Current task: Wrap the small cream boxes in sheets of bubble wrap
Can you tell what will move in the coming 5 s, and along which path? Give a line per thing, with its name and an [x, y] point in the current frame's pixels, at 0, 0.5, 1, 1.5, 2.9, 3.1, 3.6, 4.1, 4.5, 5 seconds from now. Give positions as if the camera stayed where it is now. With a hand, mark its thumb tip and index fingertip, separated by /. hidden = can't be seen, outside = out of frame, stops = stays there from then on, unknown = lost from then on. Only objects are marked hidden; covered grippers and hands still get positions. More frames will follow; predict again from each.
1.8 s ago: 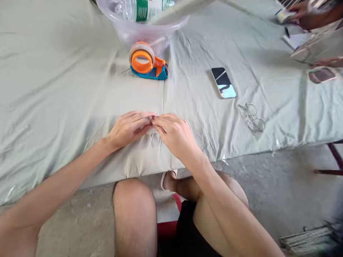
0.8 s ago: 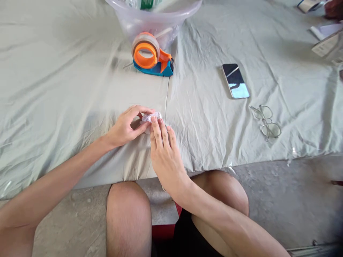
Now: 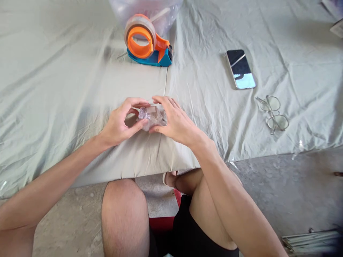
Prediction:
bubble wrap sheet: [152, 117] [151, 116] [151, 118] [151, 123] [150, 120] [149, 118] [148, 113] [154, 117] [146, 122] [145, 121]
strip of clear tape: hidden hidden hidden hidden [158, 112] [156, 109] [156, 104] hidden [186, 94] [228, 150]
left hand: [147, 120]/[147, 103] [146, 118]/[148, 104] [146, 122]/[142, 96] [149, 131]/[150, 110] [150, 129]/[148, 111] [150, 125]/[153, 104] [145, 114]/[145, 114] [145, 118]/[148, 112] [140, 116]/[148, 112] [141, 117]/[147, 112]
right hand: [148, 125]/[145, 105] [141, 134]/[144, 107] [166, 68]/[153, 94] [147, 119]/[146, 116] [156, 109]/[161, 115] [154, 113]/[156, 108] [150, 109]/[152, 99] [184, 85]/[183, 76] [159, 101]/[161, 83] [215, 138]/[222, 136]

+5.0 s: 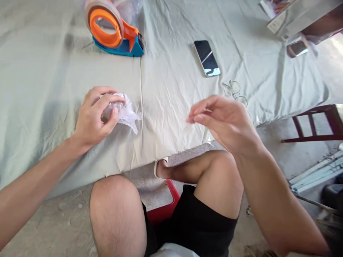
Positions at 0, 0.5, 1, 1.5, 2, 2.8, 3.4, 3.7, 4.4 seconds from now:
strip of clear tape: [197, 120] [210, 144] [204, 133] [195, 136] stops
left hand: [118, 107]/[125, 102] [119, 107]/[126, 101] [121, 107]/[124, 101] [121, 107]/[124, 100] [121, 108]/[125, 101] [122, 109]/[127, 100] [103, 116]/[115, 115] [99, 101]/[107, 107] [117, 113]/[116, 88]
right hand: [189, 116]/[196, 114] [197, 142]/[192, 132] [194, 137]/[197, 112] [188, 129]/[178, 102] [189, 125]/[183, 110] [202, 144]/[201, 121] [120, 62]/[106, 51] [135, 56]/[128, 59] [121, 109]/[114, 94]

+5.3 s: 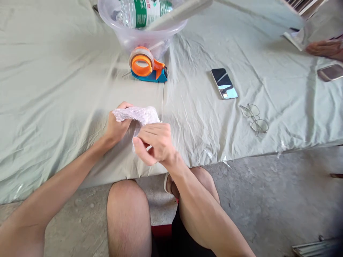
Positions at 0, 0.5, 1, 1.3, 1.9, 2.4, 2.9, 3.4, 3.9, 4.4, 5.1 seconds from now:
bubble wrap sheet: [143, 117] [152, 112] [150, 119] [146, 113] [146, 112] [147, 117] [144, 111] [148, 113] [149, 117] [147, 120] [147, 120]
small gold cream box: hidden hidden [149, 119] [144, 114] [148, 114] [151, 115] [149, 117] [179, 98] [176, 99] [182, 97] [187, 98]
left hand: [135, 111]/[133, 113] [139, 114]/[133, 110] [145, 125]/[147, 116] [137, 113]/[141, 107] [133, 108]/[129, 102] [136, 116]/[139, 116] [137, 118]/[137, 105] [137, 119]/[135, 102] [139, 122]/[144, 106] [142, 126]/[143, 108] [140, 123]/[141, 110]
right hand: [135, 130]/[146, 147] [146, 116]/[136, 109] [161, 118]/[154, 113] [145, 119]/[138, 109] [148, 120]/[145, 109] [149, 119]/[146, 110] [144, 122]/[149, 116] [177, 103]/[176, 90] [173, 104]/[171, 93] [181, 103]/[178, 91] [184, 93]/[183, 80]

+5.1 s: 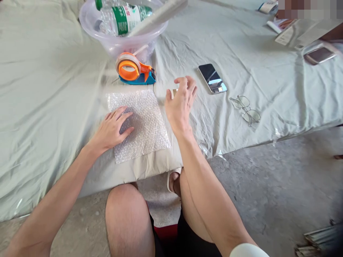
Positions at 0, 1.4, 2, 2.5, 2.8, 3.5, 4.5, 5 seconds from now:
left hand: [132, 126]/[133, 114] [117, 120]/[117, 111] [122, 128]/[118, 116] [130, 108]/[130, 102] [129, 116]/[130, 110] [127, 116]/[132, 111] [121, 112]/[124, 107] [119, 109]/[122, 106]
right hand: [171, 92]/[169, 80] [149, 131]/[145, 121] [143, 132]/[141, 122] [150, 127]/[149, 122] [158, 106]/[155, 90] [174, 99]/[179, 70] [150, 103]/[144, 105] [146, 110]/[146, 109]

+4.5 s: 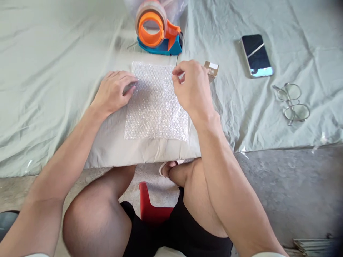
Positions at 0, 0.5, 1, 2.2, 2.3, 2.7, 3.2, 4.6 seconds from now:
small gold cream box: [211, 71] [211, 71] hidden [155, 97] [154, 96] [149, 75] [150, 97] [152, 97]
right hand: [173, 77]/[165, 79] [165, 87]/[166, 86] [182, 68]/[188, 43] [155, 106]/[145, 93] [153, 103]/[144, 90] [148, 86]/[141, 64] [151, 104]/[143, 92] [185, 64]/[169, 70]

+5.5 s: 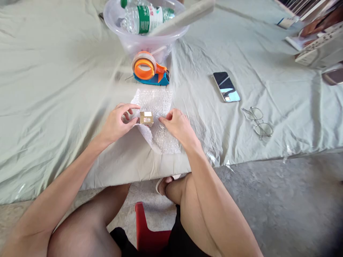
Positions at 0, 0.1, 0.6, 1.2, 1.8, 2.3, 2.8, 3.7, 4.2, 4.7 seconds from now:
bubble wrap sheet: [155, 119] [155, 120] [153, 125] [151, 125] [145, 124] [144, 123] [145, 123] [145, 125] [146, 129] [142, 135]
left hand: [136, 119]/[140, 109] [134, 120]/[141, 112] [141, 123]/[142, 112] [145, 126]/[144, 113] [134, 112]/[133, 98] [143, 113]/[138, 102] [142, 111]/[144, 109] [147, 117]/[140, 105] [149, 116]/[144, 112] [148, 117]/[141, 111]
right hand: [161, 118]/[168, 120] [162, 119]/[169, 118] [163, 120]/[167, 107] [166, 114]/[169, 102] [154, 109]/[162, 89] [145, 115]/[159, 84] [146, 108]/[150, 106] [143, 114]/[148, 113] [142, 115]/[147, 108] [149, 120]/[146, 116]

